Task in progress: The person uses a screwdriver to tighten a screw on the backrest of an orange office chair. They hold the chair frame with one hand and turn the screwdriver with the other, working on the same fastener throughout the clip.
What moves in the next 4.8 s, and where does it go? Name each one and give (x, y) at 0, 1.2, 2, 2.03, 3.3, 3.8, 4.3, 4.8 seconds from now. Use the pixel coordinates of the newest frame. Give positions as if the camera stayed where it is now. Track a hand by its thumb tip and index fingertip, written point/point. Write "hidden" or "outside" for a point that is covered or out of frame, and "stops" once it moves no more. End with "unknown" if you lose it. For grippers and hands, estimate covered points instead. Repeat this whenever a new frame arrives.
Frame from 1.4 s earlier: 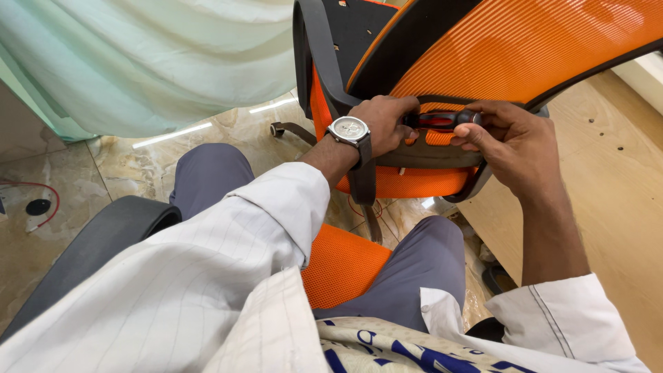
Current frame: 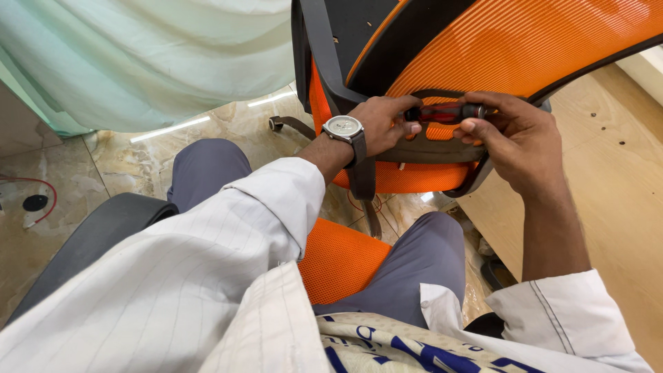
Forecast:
red and black screwdriver: (437, 113) (436, 106) (442, 107) (443, 107) (438, 97) (440, 89) (447, 64) (459, 69)
left hand: (418, 127)/(418, 104) (418, 116)/(417, 100) (425, 121)/(423, 99) (425, 121)/(423, 100) (425, 115)/(419, 97) (435, 108)/(431, 74) (436, 65)/(443, 40) (442, 69)/(465, 32)
right hand: (466, 118)/(466, 94) (457, 106)/(468, 88) (466, 115)/(470, 85) (464, 112)/(471, 85) (454, 90)/(468, 80) (455, 79)/(469, 70) (455, 66)/(465, 33) (462, 81)/(469, 46)

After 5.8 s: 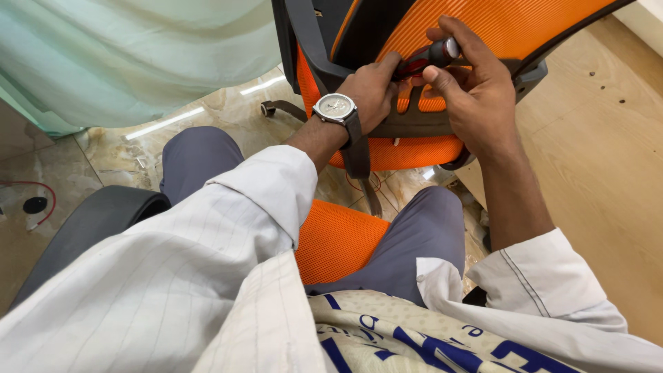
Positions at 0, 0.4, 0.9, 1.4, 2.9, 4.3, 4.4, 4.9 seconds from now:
red and black screwdriver: (416, 63) (415, 79) (414, 84) (416, 89) (402, 79) (405, 61) (403, 64) (401, 85)
left hand: (396, 83)/(396, 68) (398, 93)/(399, 75) (399, 99)/(400, 80) (401, 102)/(398, 84) (399, 95)/(387, 83) (393, 82)/(395, 66) (391, 83)/(396, 67) (396, 92)/(404, 75)
right hand: (429, 73)/(443, 23) (427, 84)/(442, 62) (432, 94)/(439, 64) (438, 103)/(432, 70) (419, 86)/(418, 58) (403, 62)/(411, 50) (406, 69)/(415, 51) (394, 95)/(404, 77)

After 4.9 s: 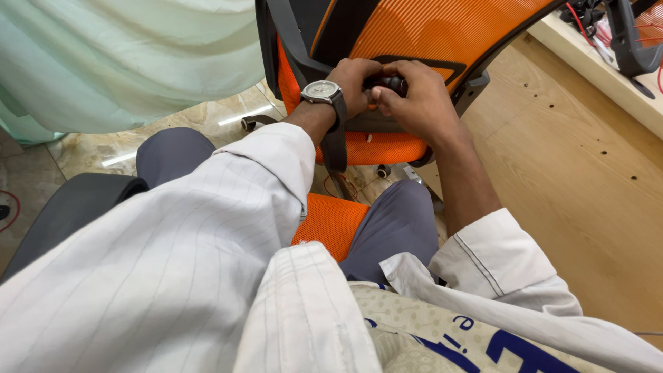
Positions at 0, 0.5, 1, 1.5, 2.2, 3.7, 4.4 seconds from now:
red and black screwdriver: (380, 82) (368, 96) (368, 82) (373, 86) (380, 89) stops
left hand: (376, 90)/(383, 74) (367, 105)/(365, 82) (355, 67)/(359, 72) (371, 66)/(368, 75) (370, 68)/(371, 77) (372, 76)/(376, 84) (375, 71)/(380, 86)
right hand: (373, 89)/(382, 73) (358, 107)/(366, 90) (363, 79)/(377, 73) (365, 80)/(382, 74) (379, 93)/(388, 67) (380, 100)/(390, 78) (383, 102)/(388, 77)

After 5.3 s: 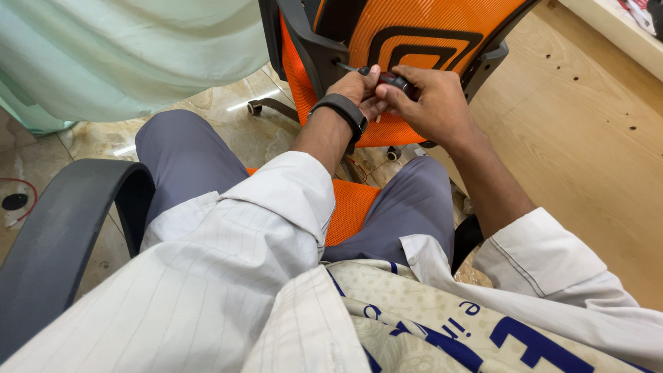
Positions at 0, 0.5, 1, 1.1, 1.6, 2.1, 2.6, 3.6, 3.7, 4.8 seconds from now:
left hand: (377, 64)/(380, 73) (366, 57)/(373, 71) (360, 57)/(369, 69) (361, 53)/(369, 68) (364, 53)/(372, 71) (371, 51)/(373, 66) (368, 50)/(369, 65) (369, 53)/(374, 65) (373, 59)/(377, 69) (369, 66)/(368, 75)
right hand: (385, 92)/(394, 75) (375, 100)/(385, 65) (370, 97)/(382, 66) (373, 94)/(384, 63) (394, 98)/(389, 65) (398, 90)/(394, 64) (403, 86)/(395, 62) (394, 83)/(395, 62) (394, 90)/(406, 74) (381, 108)/(395, 90)

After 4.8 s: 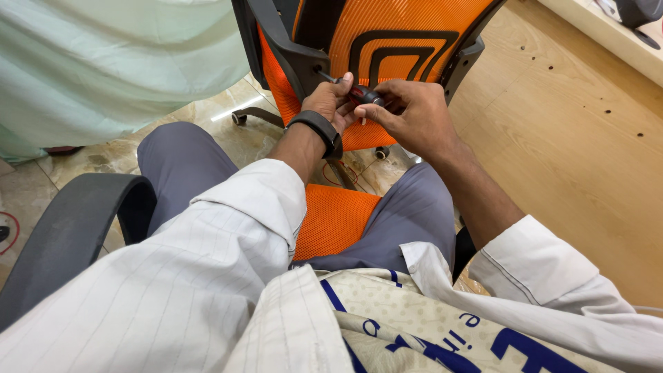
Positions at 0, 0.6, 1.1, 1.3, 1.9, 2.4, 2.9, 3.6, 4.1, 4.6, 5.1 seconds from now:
left hand: (348, 72)/(348, 81) (356, 66)/(356, 84) (359, 62)/(359, 83) (354, 70)/(356, 81) (352, 71)/(355, 83) (355, 67)/(360, 79) (354, 70)/(357, 78) (354, 60)/(358, 78) (350, 61)/(354, 76) (346, 58)/(350, 75) (344, 62)/(349, 73)
right hand: (360, 113)/(373, 94) (365, 116)/(368, 87) (369, 119)/(368, 87) (369, 110)/(382, 88) (376, 103)/(387, 90) (368, 110)/(383, 93) (371, 97)/(383, 84) (374, 102)/(366, 78) (367, 105)/(361, 80) (374, 98)/(366, 76) (374, 94)/(371, 70)

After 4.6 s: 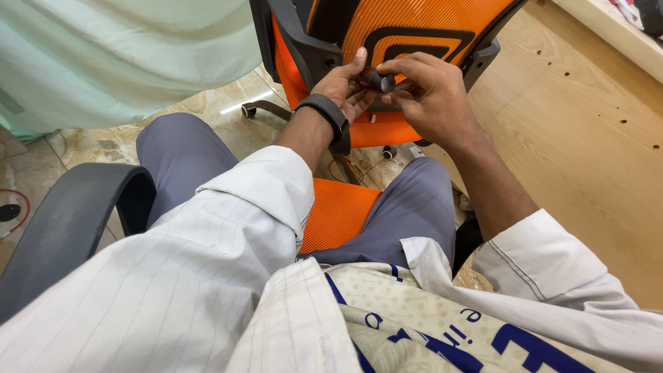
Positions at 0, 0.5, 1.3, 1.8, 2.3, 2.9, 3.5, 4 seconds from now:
red and black screwdriver: (370, 78) (368, 74) (378, 78) (374, 78) (376, 80) (377, 78) (382, 89) (381, 84)
left hand: (361, 52)/(363, 70) (359, 56)/(362, 67) (372, 68)/(376, 74) (364, 60)/(365, 70) (365, 69)/(353, 68) (371, 85)/(377, 65) (382, 94)/(389, 77) (382, 92)/(381, 73)
right hand: (389, 94)/(382, 71) (388, 89)/(387, 65) (376, 89)/(388, 68) (372, 91)/(385, 70) (384, 94)/(397, 92) (377, 91)/(392, 78) (377, 110)/(387, 72) (384, 98)/(394, 69)

